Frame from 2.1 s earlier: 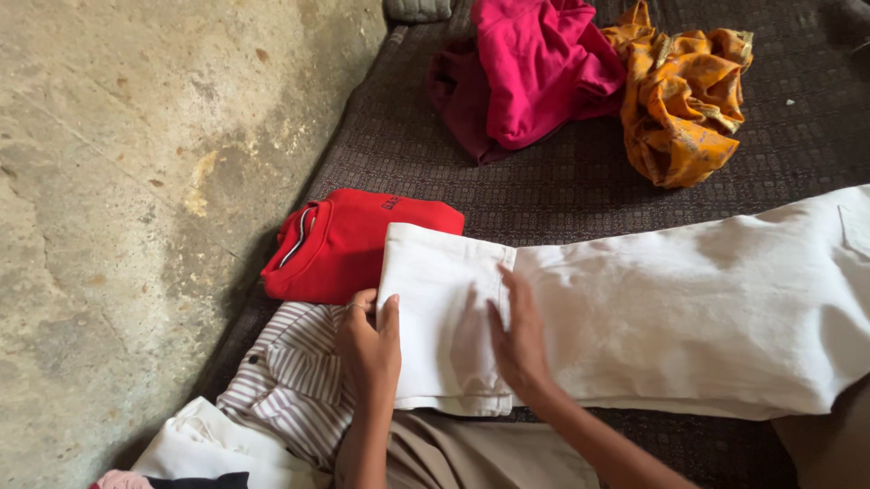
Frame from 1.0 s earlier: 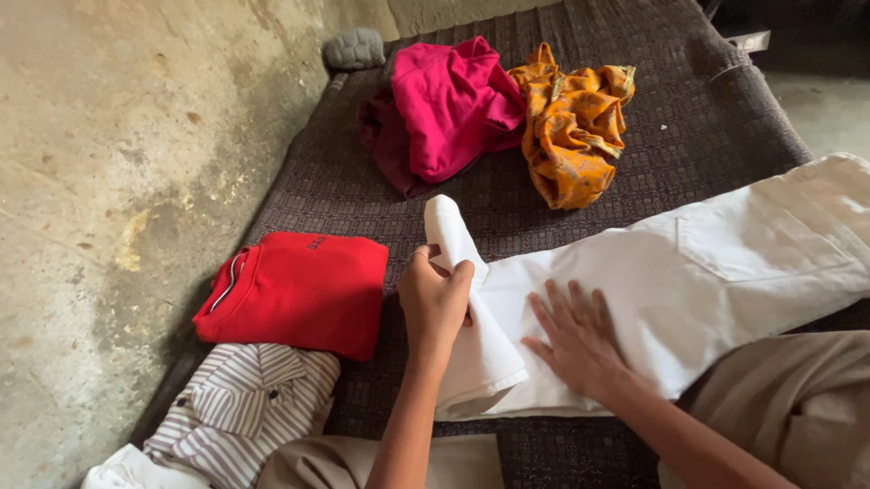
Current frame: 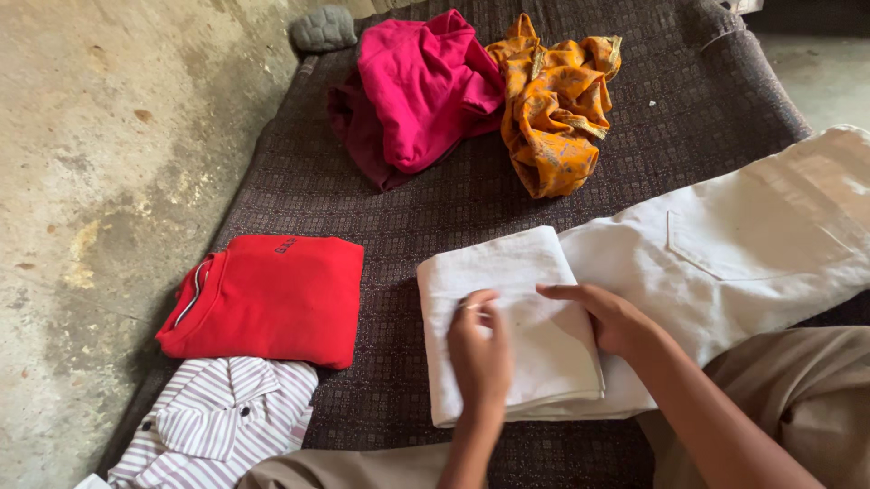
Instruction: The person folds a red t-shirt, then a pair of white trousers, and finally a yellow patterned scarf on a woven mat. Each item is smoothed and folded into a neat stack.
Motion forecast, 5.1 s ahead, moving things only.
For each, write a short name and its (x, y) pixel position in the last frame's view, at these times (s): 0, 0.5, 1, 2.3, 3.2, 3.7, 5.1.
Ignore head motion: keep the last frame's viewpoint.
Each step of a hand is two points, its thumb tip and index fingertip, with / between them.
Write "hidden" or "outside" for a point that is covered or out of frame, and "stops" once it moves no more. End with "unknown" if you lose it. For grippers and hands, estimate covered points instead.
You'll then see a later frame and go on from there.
white trousers: (646, 278) (643, 282) (614, 292) (565, 317) (595, 274) (631, 291) (638, 276)
left hand: (492, 304)/(496, 300) (448, 347)/(434, 346) (421, 347)/(413, 345) (378, 364)/(382, 353) (681, 258)/(628, 243) (616, 294)/(569, 254) (654, 304)/(621, 262)
right hand: (544, 291)/(543, 297) (538, 305)/(545, 303) (503, 338)/(513, 288) (496, 328)/(494, 310) (629, 245)/(612, 243) (638, 257)/(653, 252) (711, 225)/(738, 234)

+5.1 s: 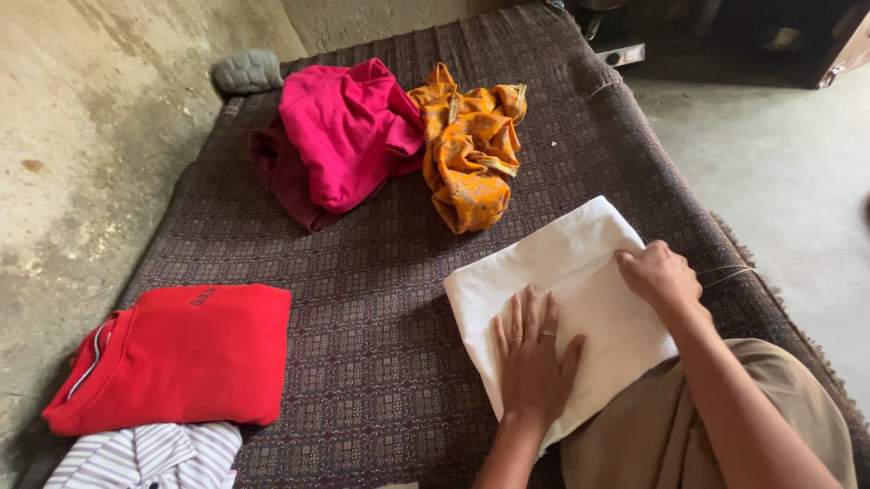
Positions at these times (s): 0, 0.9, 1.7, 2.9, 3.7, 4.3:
white trousers: (564, 306) (507, 393) outside (111, 390) (86, 406) (79, 429)
orange-yellow patterned cloth: (468, 149) (468, 149) (468, 149) (468, 149) (468, 149) (456, 181)
left hand: (577, 334)/(546, 295) (439, 394)/(445, 377) outside (185, 389)/(144, 358) (237, 367)/(221, 332) (372, 326)/(373, 314)
right hand: (622, 254)/(646, 260) (574, 299)/(569, 308) outside/(330, 471) (273, 344)/(291, 332) (495, 287)/(489, 263) (512, 230)/(485, 218)

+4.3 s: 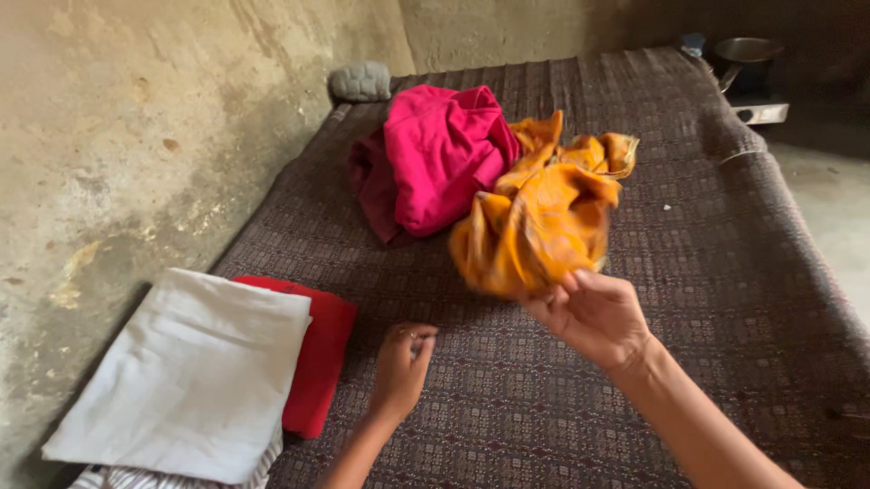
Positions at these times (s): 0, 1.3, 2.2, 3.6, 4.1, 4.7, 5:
orange-yellow patterned cloth: (541, 217) (504, 358) (514, 394) (555, 384) (553, 376) (559, 389) (551, 402)
left hand: (429, 338)/(432, 326) (410, 354)/(418, 335) (359, 420)/(366, 405) (399, 407)/(387, 402) (489, 472)/(472, 420) (344, 424)/(327, 405) (390, 429)/(355, 412)
right hand: (589, 277)/(563, 259) (706, 279)/(696, 271) (573, 390)/(578, 376) (566, 372)/(592, 359) (614, 332)/(594, 303) (799, 328)/(793, 311) (728, 337)/(755, 318)

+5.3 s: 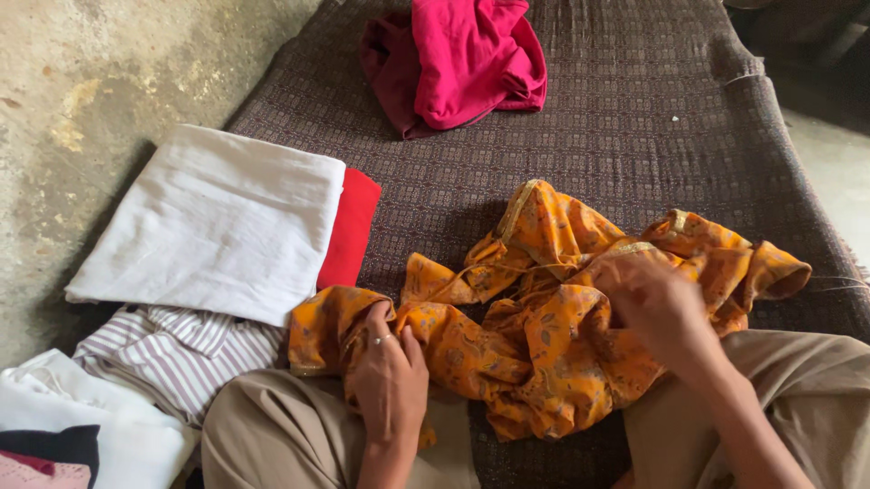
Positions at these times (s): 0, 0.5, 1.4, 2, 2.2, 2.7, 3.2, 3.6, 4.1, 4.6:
orange-yellow patterned cloth: (557, 319) (552, 317) (537, 298) (543, 310) (555, 292) (541, 302) (542, 299) (551, 322) (539, 304) (539, 314)
left hand: (411, 326)/(389, 306) (462, 377)/(479, 335) (437, 310)/(429, 285) (398, 332)/(398, 305) (411, 293)/(411, 271) (410, 332)/(426, 270) (444, 318)/(433, 274) (441, 315)/(429, 276) (347, 295)/(341, 285) (397, 297)/(396, 268)
right hand: (613, 296)/(606, 264) (514, 381)/(512, 356) (551, 309)/(546, 280) (589, 322)/(570, 282) (669, 232)/(665, 198) (590, 271)/(594, 211) (592, 270)/(609, 259) (634, 391)/(575, 370) (646, 267)/(642, 249) (622, 260)/(625, 230)

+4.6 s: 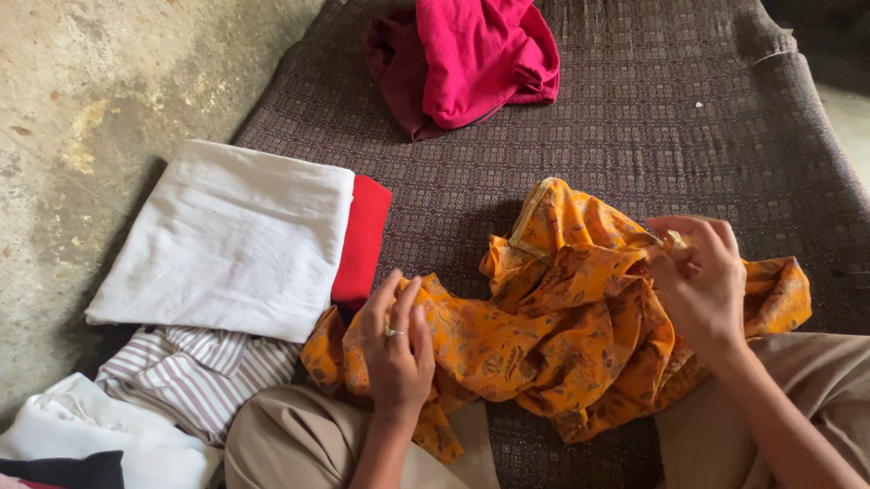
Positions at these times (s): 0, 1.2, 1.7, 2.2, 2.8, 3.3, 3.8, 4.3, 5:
orange-yellow patterned cloth: (564, 319) (569, 323) (583, 346) (568, 364) (527, 321) (564, 310) (582, 334) (570, 340) (559, 305)
left hand: (416, 307)/(414, 278) (436, 314)/(415, 296) (453, 273)/(453, 248) (456, 234)/(451, 233) (324, 232)/(332, 242) (452, 189)/(430, 185) (384, 326)/(373, 308) (348, 332)/(337, 282) (331, 382)/(326, 344)
right hand: (650, 259)/(652, 227) (593, 279)/(599, 270) (644, 229)/(635, 233) (537, 316)/(546, 242) (759, 243)/(751, 216) (846, 224)/(837, 224) (843, 234)/(836, 221) (610, 332)/(581, 312) (653, 195)/(635, 187)

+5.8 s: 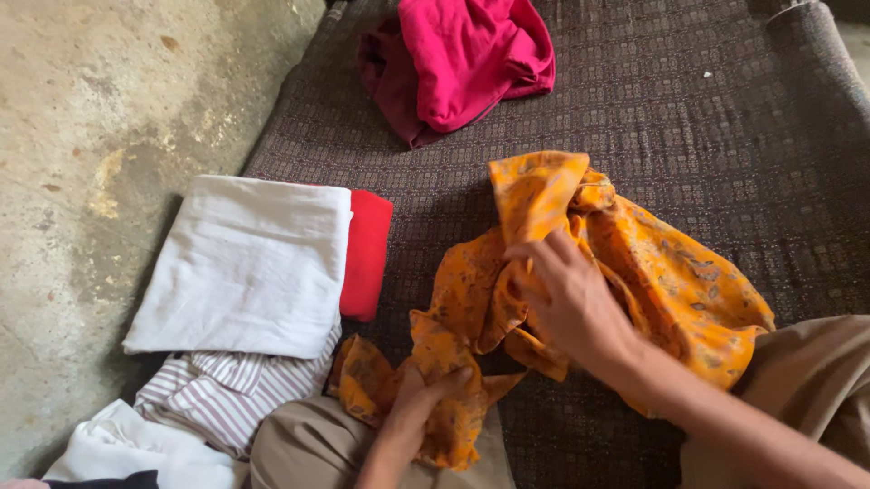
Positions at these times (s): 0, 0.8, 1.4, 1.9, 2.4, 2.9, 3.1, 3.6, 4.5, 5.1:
left hand: (462, 371)/(445, 350) (447, 356)/(433, 317) (489, 390)/(481, 337) (472, 371)/(466, 362) (360, 339)/(376, 331) (391, 345)/(382, 342) (363, 354)/(330, 349) (380, 355)/(335, 345) (541, 418)/(513, 358) (535, 414)/(530, 402)
right hand: (525, 285)/(512, 253) (505, 364)/(504, 331) (500, 353)/(502, 330) (644, 244)/(647, 235) (548, 313)/(541, 277) (612, 262)/(599, 261) (611, 261)/(597, 261) (588, 267)/(577, 266) (515, 335)/(514, 322) (581, 364)/(558, 340)

